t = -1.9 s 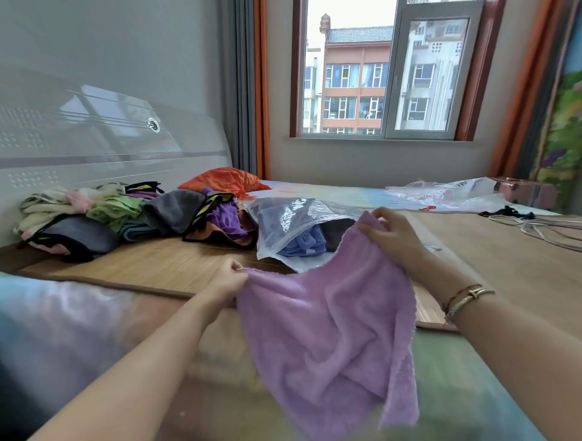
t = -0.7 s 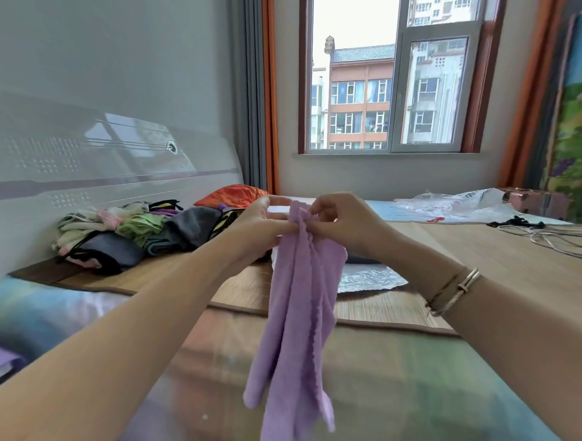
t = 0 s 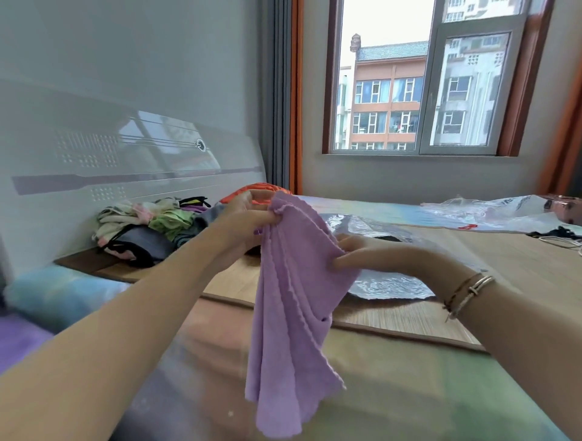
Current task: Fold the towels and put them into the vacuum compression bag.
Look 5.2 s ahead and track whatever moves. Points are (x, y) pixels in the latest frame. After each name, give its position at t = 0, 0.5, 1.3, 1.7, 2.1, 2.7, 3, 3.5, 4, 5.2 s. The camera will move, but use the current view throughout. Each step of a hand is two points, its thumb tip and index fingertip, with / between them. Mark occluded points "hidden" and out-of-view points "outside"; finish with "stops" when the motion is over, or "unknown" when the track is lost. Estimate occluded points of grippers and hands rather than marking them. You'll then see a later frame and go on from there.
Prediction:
lilac towel: (296, 309) (245, 265) (233, 265) (242, 277) (238, 294) (298, 320) (376, 302) (347, 272) (332, 260) (335, 244)
clear vacuum compression bag: (382, 246) (382, 246) (382, 246) (382, 246) (382, 246) (382, 246) (382, 246) (383, 249) (389, 255) (387, 255)
left hand: (282, 218)/(278, 198) (190, 203)/(193, 193) (202, 273)/(191, 256) (204, 253)/(198, 243) (227, 268)/(211, 284) (287, 285)/(282, 286) (364, 267)/(347, 251) (330, 235)/(325, 245) (330, 224)/(324, 242) (325, 222)/(321, 241)
right hand: (330, 267)/(327, 275) (266, 199)/(271, 188) (268, 262)/(273, 256) (265, 253)/(265, 253) (242, 272)/(245, 265) (298, 295)/(304, 293) (378, 279)/(383, 284) (364, 274)/(360, 266) (333, 245)/(333, 240) (322, 259)/(323, 242)

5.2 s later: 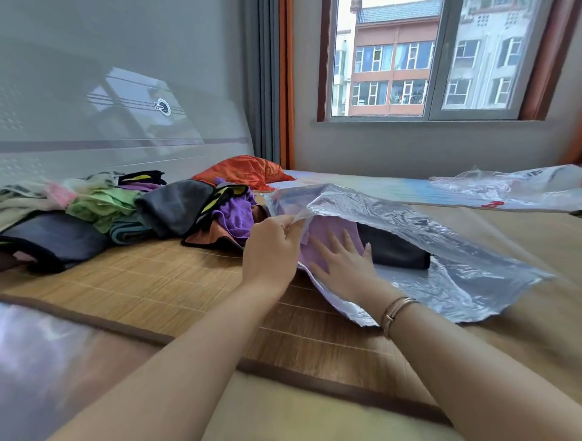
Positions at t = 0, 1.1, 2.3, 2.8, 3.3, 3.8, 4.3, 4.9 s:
gray and orange towel: (211, 236) (211, 236) (213, 297) (259, 313) (282, 359) (317, 357) (334, 376) (360, 333)
gray and yellow towel: hidden hidden (116, 285) (137, 421) stops
clear vacuum compression bag: (400, 246) (380, 240) stops
left hand: (309, 206)/(303, 238) (109, 290)/(121, 278) (150, 322)/(168, 307) (147, 309)/(137, 334) (176, 259)/(195, 256) (289, 322)/(270, 291) (208, 272)/(189, 263) (214, 292)/(209, 299)
right hand: (309, 260)/(312, 234) (199, 273)/(215, 267) (204, 390)/(199, 326) (282, 292)/(269, 307) (331, 340)/(275, 334) (378, 324)/(347, 283) (485, 287)/(512, 289) (579, 321)/(569, 314)

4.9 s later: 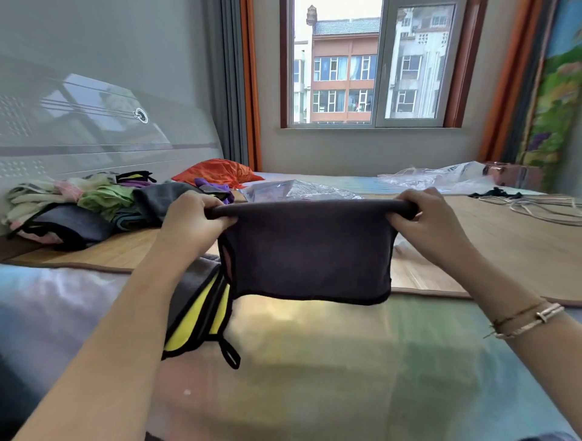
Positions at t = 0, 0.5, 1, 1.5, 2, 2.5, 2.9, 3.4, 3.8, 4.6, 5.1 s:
gray and orange towel: (311, 251) (324, 287) (317, 263) (323, 273) (334, 241) (347, 286) (341, 275) (339, 267) (337, 271) (337, 233) (346, 202)
clear vacuum compression bag: (300, 192) (300, 192) (300, 192) (300, 192) (300, 192) (300, 192) (300, 192) (300, 192) (300, 192) (332, 198) (330, 200)
left hand: (235, 215)/(233, 218) (246, 235)/(249, 247) (322, 218)/(328, 224) (307, 247)/(329, 228) (306, 228)/(316, 209) (354, 242)/(342, 229) (327, 224)/(324, 229) (330, 220)/(326, 225) (328, 219)/(326, 222) (309, 197)/(331, 174) (303, 183)/(328, 158)
right hand: (392, 214)/(387, 211) (376, 237)/(379, 246) (324, 215)/(326, 219) (344, 226)/(339, 207) (365, 234)/(360, 228) (356, 249)/(351, 248) (403, 262)/(398, 255) (389, 237)/(390, 232) (343, 243)/(337, 237) (353, 214)/(355, 207) (324, 219)/(340, 190)

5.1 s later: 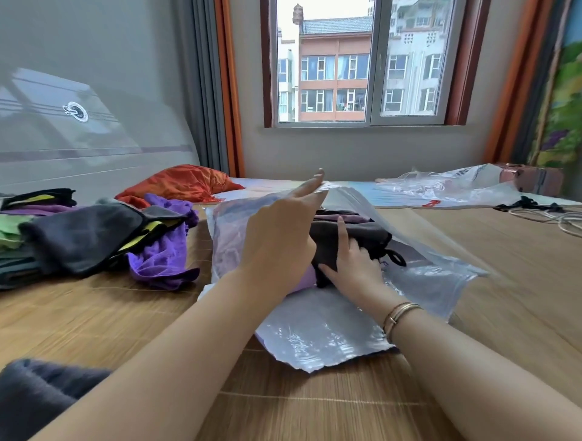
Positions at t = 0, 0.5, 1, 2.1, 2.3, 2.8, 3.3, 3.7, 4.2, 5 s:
gray and orange towel: (353, 238) (347, 235) (341, 253) stops
gray and yellow towel: (41, 396) (41, 396) (41, 396) outside (124, 430) (128, 419) (265, 394) (382, 306) (296, 264) (276, 266)
clear vacuum compression bag: (336, 264) (331, 267) (336, 282) (322, 292) (322, 292) (322, 292) (322, 292) (322, 292) (336, 274) (339, 265)
left hand: (284, 224)/(328, 177) (283, 231)/(332, 190) (255, 291)/(297, 232) outside (6, 395)/(23, 416) (53, 413)/(76, 373) (231, 360)/(210, 336) (254, 325)/(256, 295) (225, 292)/(230, 245) (197, 265)/(216, 256)
right hand: (320, 264)/(344, 219) (309, 257)/(308, 240) (334, 309)/(330, 280) (100, 367)/(100, 373) (162, 340)/(150, 371) (146, 316)/(166, 340) (290, 356)/(273, 360) (403, 276)/(418, 264) (265, 300)/(261, 270) (233, 299)/(224, 268)

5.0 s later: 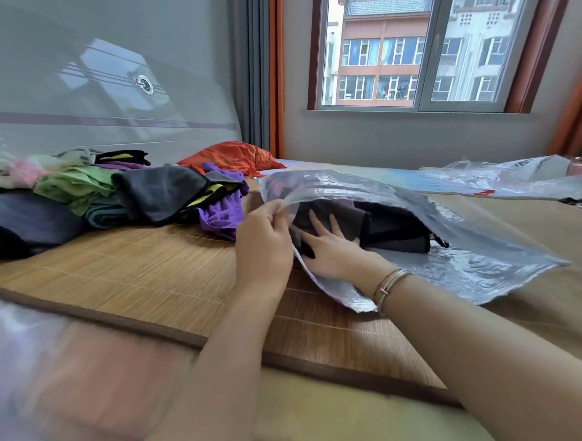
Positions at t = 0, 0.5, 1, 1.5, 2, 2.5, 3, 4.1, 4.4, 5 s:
gray and yellow towel: (335, 225) (326, 215) (329, 224) stops
long deep purple towel: (223, 211) (223, 211) (223, 211) (223, 211) (208, 216) (205, 264) (246, 321) (240, 357) (249, 350) (258, 375)
clear vacuum compression bag: (396, 232) (390, 227) (383, 225) (377, 221) stops
left hand: (282, 205)/(294, 201) (276, 209)/(289, 202) (258, 236)/(253, 230) (104, 259)/(120, 253) (126, 263)/(138, 257) (161, 264)/(149, 260) (220, 365)/(232, 332) (228, 322)/(244, 287) (206, 276)/(226, 276) (158, 277)/(113, 273)
right hand: (296, 250)/(287, 223) (287, 234)/(284, 211) (315, 270)/(305, 252) (168, 269)/(175, 254) (205, 242)/(214, 254) (212, 290)/(192, 339) (237, 287)/(262, 285) (269, 310)/(270, 322) (270, 293)/(255, 302) (343, 291)/(330, 297)

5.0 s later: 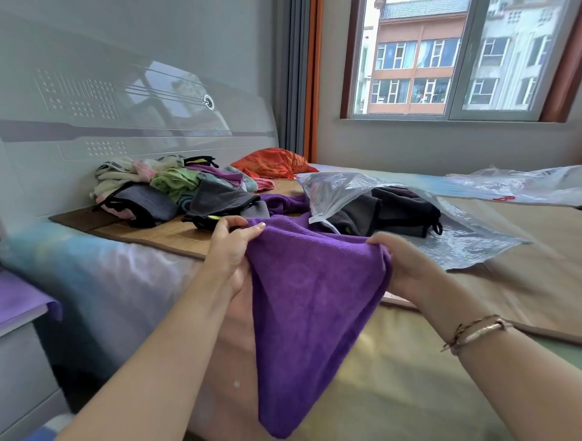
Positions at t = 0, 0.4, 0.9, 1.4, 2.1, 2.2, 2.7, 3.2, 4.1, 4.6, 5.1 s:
long deep purple towel: (309, 296) (357, 310) (338, 313) (340, 315) (414, 260) (413, 275) (408, 311) (410, 303) outside outside outside
left hand: (265, 228)/(248, 222) (293, 197)/(289, 178) (271, 216)/(284, 201) (262, 223)/(254, 215) (293, 125)/(292, 98) (302, 144)/(302, 126) (308, 194)/(322, 188) (315, 205)/(333, 182) (519, 113)/(527, 113) (562, 209)/(568, 210) (576, 309)/(564, 311)

